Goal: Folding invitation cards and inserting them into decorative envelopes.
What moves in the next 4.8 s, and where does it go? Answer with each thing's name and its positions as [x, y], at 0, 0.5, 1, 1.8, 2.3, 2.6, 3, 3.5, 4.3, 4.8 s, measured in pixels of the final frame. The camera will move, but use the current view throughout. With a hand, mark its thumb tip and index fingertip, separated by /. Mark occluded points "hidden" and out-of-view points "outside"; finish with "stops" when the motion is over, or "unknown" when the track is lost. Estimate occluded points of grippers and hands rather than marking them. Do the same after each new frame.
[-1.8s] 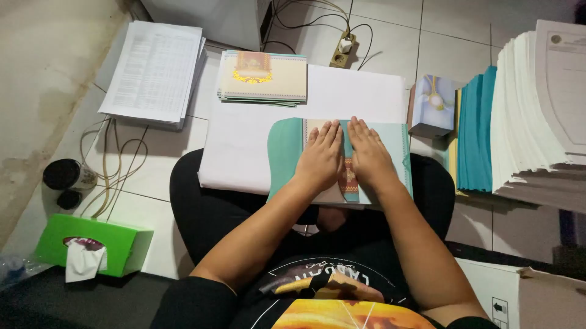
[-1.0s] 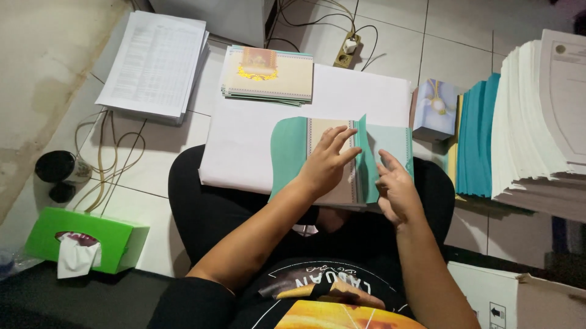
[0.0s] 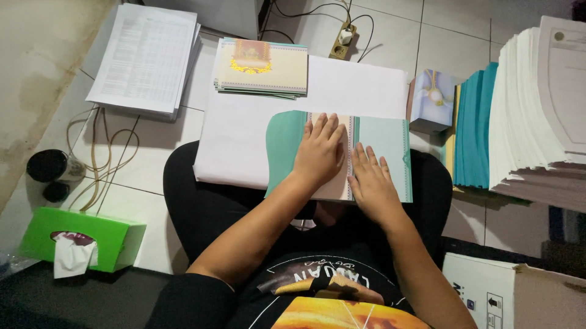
teal and cream invitation card: [333, 157] [332, 156] [333, 158] [333, 148] [266, 56] stops
teal and cream invitation card: [383, 146] [383, 146] [383, 146] [383, 146] [383, 146] [383, 146] [383, 146] [353, 154] [337, 153] [335, 152]
left hand: [341, 148]/[343, 126] [339, 146]/[342, 122] [336, 147]/[338, 122] [319, 185]/[331, 169] [238, 61]/[229, 55] [302, 101]/[292, 78] [359, 172]/[360, 144] [362, 175]/[361, 143] [338, 145]/[323, 109] [352, 146]/[351, 122]
right hand: [347, 176]/[351, 151] [345, 142]/[351, 119] [347, 184]/[351, 157] [365, 135]/[367, 111] [353, 142]/[353, 124] [355, 143]/[354, 125] [365, 145]/[356, 127] [395, 166]/[415, 153] [358, 173]/[356, 147] [356, 175]/[355, 149]

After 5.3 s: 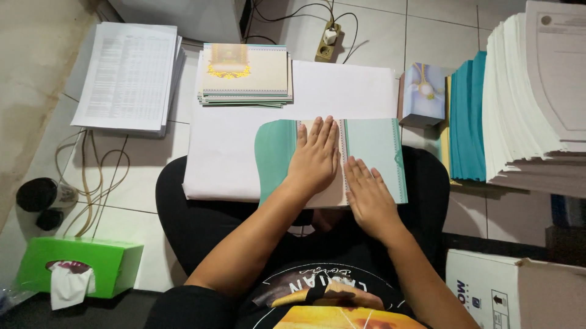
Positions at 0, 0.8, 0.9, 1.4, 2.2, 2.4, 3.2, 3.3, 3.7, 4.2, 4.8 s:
left hand: [336, 151]/[336, 125] [339, 160]/[346, 137] [335, 168]/[352, 150] [335, 170]/[343, 145] [326, 143]/[318, 115] [327, 151]/[324, 125] [324, 156]/[319, 132] [322, 155]/[318, 132] [312, 152]/[313, 128] [327, 157]/[339, 154] [323, 149]/[321, 131]
right hand: [347, 192]/[344, 165] [356, 187]/[351, 162] [364, 178]/[356, 157] [386, 167]/[382, 146] [345, 179]/[339, 154] [342, 176]/[329, 150] [338, 157]/[322, 134] [337, 151]/[319, 127] [343, 191]/[342, 169] [358, 164]/[355, 145] [344, 181]/[341, 155]

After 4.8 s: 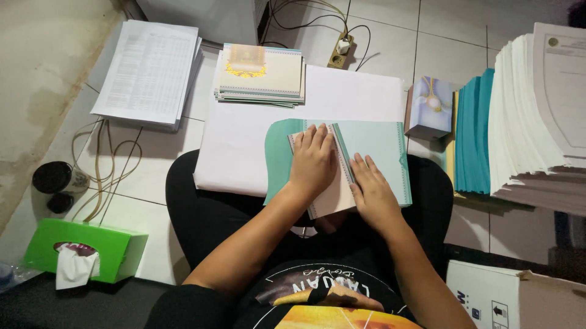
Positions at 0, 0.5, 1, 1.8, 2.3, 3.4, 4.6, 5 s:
teal and cream invitation card: [325, 170] [325, 172] [327, 170] [326, 160] [283, 59] [265, 69] stops
teal and cream invitation card: [375, 148] [375, 148] [375, 148] [375, 148] [375, 148] [347, 161] [327, 160] [325, 158]
left hand: [332, 152]/[332, 134] [329, 152]/[329, 133] [327, 153]/[328, 133] [313, 205]/[325, 188] [252, 74]/[234, 52] [360, 178]/[357, 157] [344, 150]/[349, 127] [343, 150]/[346, 125]
right hand: [352, 185]/[350, 160] [345, 169]/[338, 146] [344, 150]/[328, 126] [378, 169]/[359, 157] [313, 75]/[318, 55] [391, 181]/[414, 168] [361, 159]/[353, 136] [364, 187]/[354, 162]

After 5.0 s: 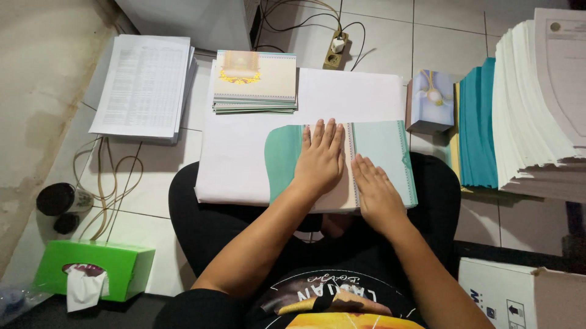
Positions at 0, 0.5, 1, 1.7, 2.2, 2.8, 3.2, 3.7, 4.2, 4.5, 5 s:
teal and cream invitation card: [319, 167] [319, 167] [328, 173] [340, 172] [323, 175] [323, 174] [324, 174] [324, 175] [330, 175] [321, 180] [324, 176]
left hand: [339, 152]/[341, 127] [336, 152]/[337, 128] [330, 198]/[358, 159] [311, 150]/[310, 115] [340, 167]/[336, 139] [334, 163]/[326, 137] [333, 163]/[325, 136] [318, 162]/[321, 146] [332, 171]/[344, 162] [328, 167]/[342, 138] [331, 159]/[325, 136]
right hand: [364, 188]/[352, 163] [363, 192]/[353, 164] [400, 165]/[392, 151] [361, 184]/[358, 155] [357, 179]/[343, 157] [366, 204]/[347, 177] [348, 158]/[331, 134] [346, 200]/[354, 162] [371, 170]/[363, 159] [347, 192]/[343, 181] [338, 166]/[336, 140]

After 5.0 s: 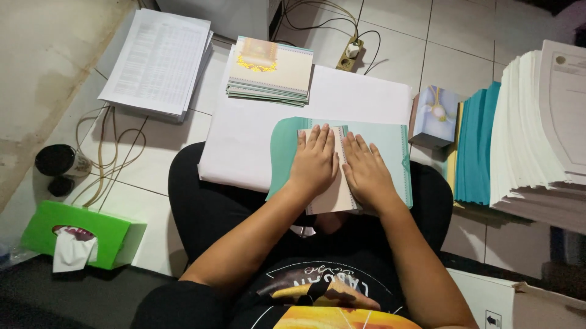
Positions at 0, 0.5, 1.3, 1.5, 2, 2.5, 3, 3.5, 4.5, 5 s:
teal and cream invitation card: [329, 170] [330, 169] [329, 155] [332, 130] [277, 63] stops
teal and cream invitation card: [387, 150] [387, 150] [387, 150] [387, 150] [387, 150] [387, 150] [352, 165] [332, 161] [323, 161] [323, 161]
left hand: [336, 155]/[333, 133] [335, 155]/[332, 130] [311, 188]/[325, 173] [292, 143]/[295, 140] [256, 79]/[232, 61] [354, 187]/[364, 167] [356, 191]/[363, 164] [317, 147]/[318, 123] [349, 152]/[354, 127] [347, 151]/[351, 128]
right hand: [342, 164]/[343, 139] [338, 148]/[336, 124] [394, 164]/[378, 152] [367, 146]/[376, 129] [302, 85]/[311, 76] [397, 175]/[406, 161] [383, 196]/[402, 171] [342, 206]/[351, 172] [362, 180]/[356, 154] [364, 150]/[354, 123]

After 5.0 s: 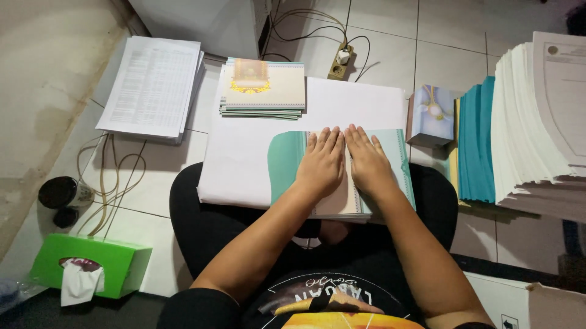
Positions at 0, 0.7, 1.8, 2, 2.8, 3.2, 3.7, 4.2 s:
left hand: [341, 160]/[342, 136] [337, 206]/[364, 172] [325, 160]/[325, 135] [326, 166]/[325, 141] [316, 160]/[321, 150] [303, 159]/[310, 155] [318, 166]/[333, 160] [322, 166]/[329, 161]
right hand: [358, 157]/[346, 131] [402, 171]/[409, 152] [343, 193]/[332, 171] [336, 168]/[325, 144] [335, 167]/[324, 141] [323, 202]/[335, 177] [350, 180]/[343, 162] [352, 178]/[342, 159]

